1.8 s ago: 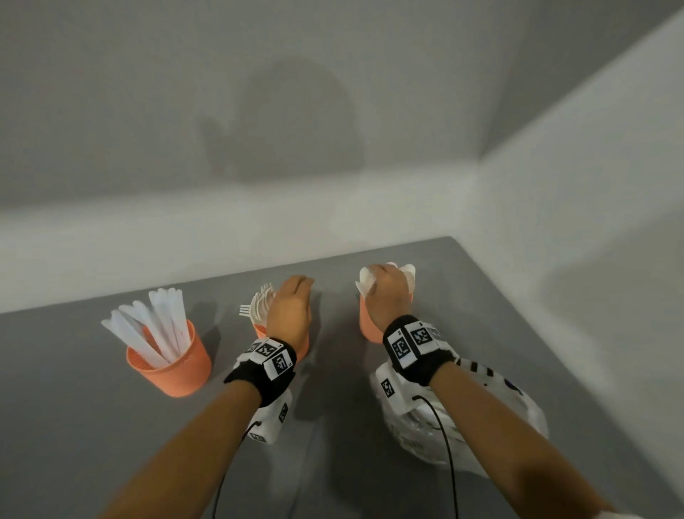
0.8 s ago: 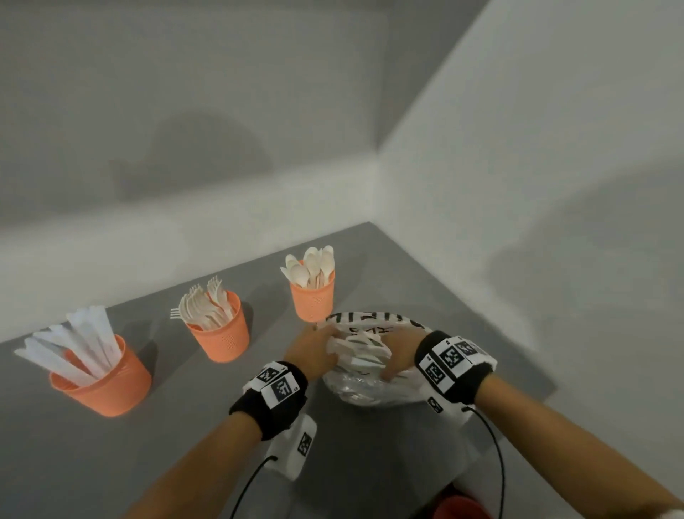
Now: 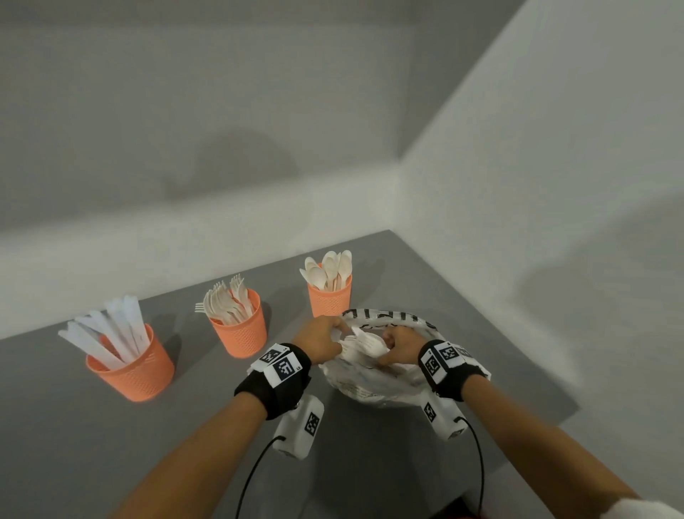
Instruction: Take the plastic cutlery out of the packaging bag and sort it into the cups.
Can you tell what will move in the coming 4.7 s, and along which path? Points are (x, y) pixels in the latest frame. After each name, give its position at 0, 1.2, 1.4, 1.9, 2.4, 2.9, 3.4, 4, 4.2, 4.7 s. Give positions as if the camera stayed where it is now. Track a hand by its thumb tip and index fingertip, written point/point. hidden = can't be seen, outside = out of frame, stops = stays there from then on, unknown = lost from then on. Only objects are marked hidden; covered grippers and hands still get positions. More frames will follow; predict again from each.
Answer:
clear plastic bag with black lettering: (383, 364) (380, 365) (381, 368) (374, 371) (351, 346) stops
bunch of mixed white plastic cutlery: (367, 346) (369, 342) (371, 341) (368, 327) (348, 272) (251, 290) (217, 333) (227, 327) (231, 325) (239, 325)
left hand: (335, 345)/(349, 333) (336, 342)/(339, 323) (338, 338)/(337, 317) (343, 342)/(348, 319) (287, 310)/(304, 313) (214, 311)/(259, 313) (233, 312)/(239, 313) (196, 289)/(199, 294) (186, 289)/(183, 286) (176, 298)/(179, 299)
right hand: (373, 365)/(385, 353) (376, 362)/(373, 340) (377, 358)/(366, 334) (367, 352)/(362, 329) (324, 267)/(334, 270) (224, 304)/(230, 297) (200, 364)/(204, 363) (200, 337)/(206, 336) (209, 334)/(213, 336) (203, 328)/(224, 311)

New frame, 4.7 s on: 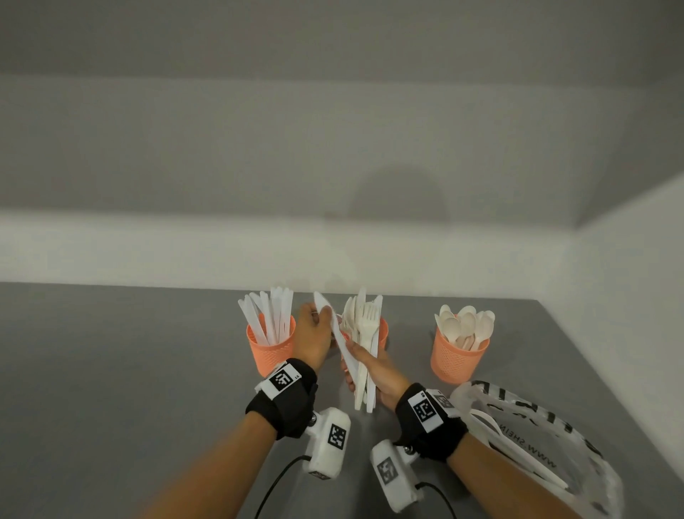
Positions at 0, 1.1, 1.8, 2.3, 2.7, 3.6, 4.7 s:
bunch of mixed white plastic cutlery: (367, 349) (347, 349) (367, 357) (376, 352) (368, 359) (374, 358) (374, 347)
small bunch of white plastic knives: (335, 330) (332, 323) (328, 324) (319, 329) (337, 339) (332, 326) (248, 264)
left hand: (327, 306)/(327, 308) (357, 317)/(349, 317) (345, 301)/(344, 307) (315, 291)/(329, 313) (376, 318)/(370, 334) (356, 303)/(355, 311) (256, 242)/(260, 269)
right hand: (340, 341)/(354, 330) (331, 362)/(332, 339) (348, 343)/(347, 358) (356, 336)/(356, 352) (340, 354)/(352, 368) (353, 339)/(359, 354) (354, 327)/(356, 346)

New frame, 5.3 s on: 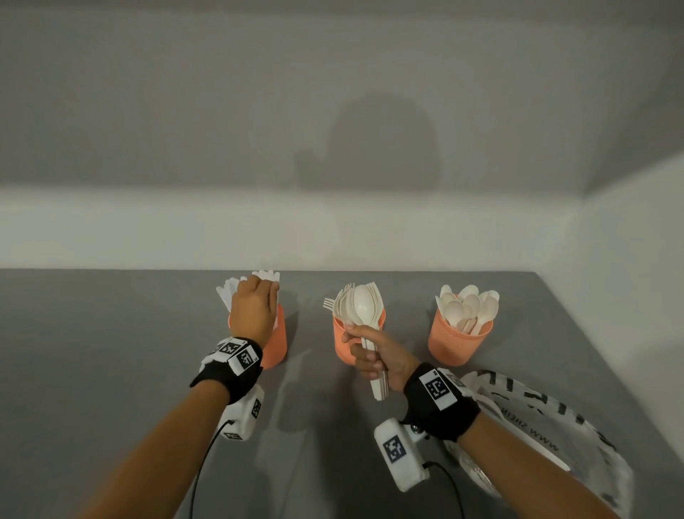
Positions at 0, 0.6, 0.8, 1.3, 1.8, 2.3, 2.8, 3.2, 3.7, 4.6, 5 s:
bunch of mixed white plastic cutlery: (371, 340) (372, 354) (373, 340) (389, 340) (402, 343) (420, 340) (451, 336) (442, 338) (445, 344) (445, 348) (444, 351)
small bunch of white plastic forks: hidden hidden hidden (362, 322) (348, 315) (350, 332) (354, 285) (356, 303) hidden hidden hidden
left hand: (273, 284)/(275, 296) (384, 314)/(384, 329) (380, 302)/(382, 323) (363, 309)/(367, 330) (331, 290)/(346, 287) (360, 305)/(366, 314) (361, 255)/(366, 272) (383, 300)/(377, 297) (440, 290)/(437, 286) (430, 304)/(422, 282) (425, 300)/(421, 286)
right hand: (346, 326)/(346, 341) (345, 345)/(347, 363) (351, 336)/(351, 345) (377, 321)/(365, 351) (386, 321)/(368, 339) (411, 313)/(392, 328) (441, 319)/(421, 322) (435, 321)/(414, 319) (436, 318)/(422, 340) (438, 324)/(418, 343) (447, 321)/(413, 342)

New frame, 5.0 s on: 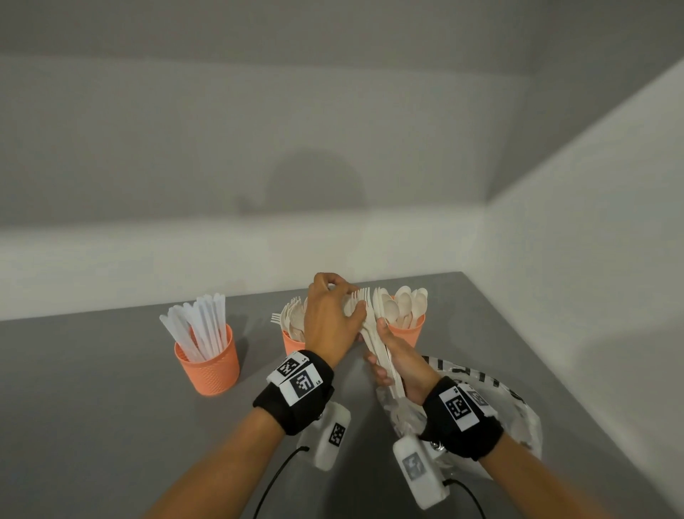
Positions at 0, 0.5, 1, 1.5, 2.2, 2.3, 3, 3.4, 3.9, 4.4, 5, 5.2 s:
clear plastic bag with black lettering: (466, 417) (466, 417) (466, 417) (466, 417) (466, 417) (466, 417) (466, 417) (466, 417) (462, 425) (454, 428) stops
bunch of mixed white plastic cutlery: (381, 340) (385, 338) (371, 338) (400, 315) (423, 297) (421, 300) (406, 302) hidden hidden hidden hidden hidden
small bunch of white plastic forks: (366, 326) (352, 333) (329, 331) (324, 336) (312, 301) (315, 301) (313, 308) hidden hidden hidden hidden hidden
left hand: (359, 298)/(355, 287) (341, 300)/(354, 302) (356, 303)/(347, 317) (338, 285)/(344, 305) (318, 271)/(319, 295) (322, 275)/(321, 295) (329, 308)/(322, 310) (343, 303)/(314, 275) (421, 383)/(420, 378) (402, 402)/(413, 378) (405, 393)/(413, 375) (405, 394)/(409, 374)
right hand: (380, 314)/(354, 337) (374, 323)/(369, 349) (355, 323)/(351, 344) (386, 309)/(393, 295) (413, 293)/(413, 287) (410, 298)/(410, 289) (389, 312)/(394, 294) (389, 299)/(401, 282) (442, 421)/(446, 408) (420, 426)/(418, 403) (426, 417)/(418, 395) (427, 424)/(419, 394)

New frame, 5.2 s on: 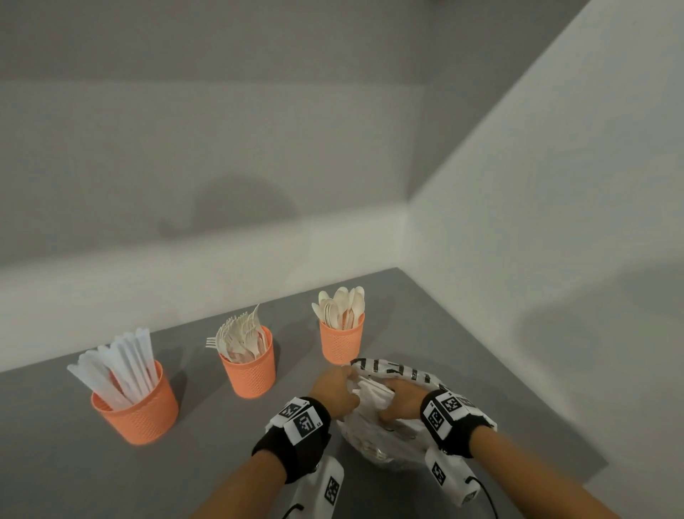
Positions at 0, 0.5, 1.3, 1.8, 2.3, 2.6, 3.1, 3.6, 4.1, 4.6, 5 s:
clear plastic bag with black lettering: (393, 417) (394, 419) (395, 416) (394, 416) (392, 402) stops
bunch of mixed white plastic cutlery: (375, 395) (376, 402) (381, 389) (381, 387) (370, 332) (289, 339) (255, 347) (244, 360) (205, 392) (222, 372) (229, 361)
left hand: (352, 393)/(356, 373) (349, 400)/(354, 374) (345, 398)/(347, 376) (345, 398)/(355, 380) (305, 351)/(320, 353) (254, 376)/(288, 379) (244, 376)/(265, 370) (229, 352)/(235, 354) (207, 360)/(218, 359) (199, 339)/(186, 339) (188, 339)/(185, 351)
right hand: (378, 417)/(369, 390) (379, 425)/(382, 414) (385, 406)/(371, 380) (380, 399)/(374, 380) (348, 308)/(356, 320) (269, 322)/(274, 321) (229, 351)/(238, 334) (223, 360)/(221, 350) (181, 418)/(180, 416) (198, 389)/(198, 386) (204, 361)/(207, 379)

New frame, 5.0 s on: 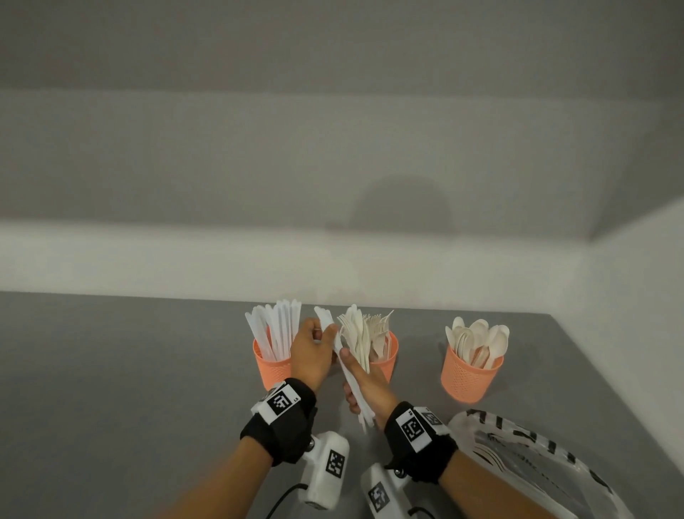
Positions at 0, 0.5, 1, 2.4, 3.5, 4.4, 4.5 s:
bunch of mixed white plastic cutlery: (359, 355) (365, 355) (348, 372) (346, 364) (352, 358) (347, 352) (348, 353)
small bunch of white plastic knives: (341, 358) (338, 363) (294, 365) (300, 356) (276, 312) (277, 317) (277, 318)
left hand: (332, 323)/(327, 333) (331, 332)/(335, 338) (318, 320)/(318, 338) (333, 325)/(329, 334) (272, 279)/(283, 295) (295, 302)/(294, 314) (294, 306)/(294, 322)
right hand: (340, 348)/(337, 364) (343, 343)/(346, 343) (327, 373)/(346, 387) (328, 345)/(324, 349) (339, 341)/(338, 353) (338, 331)/(325, 344) (340, 331)/(325, 344)

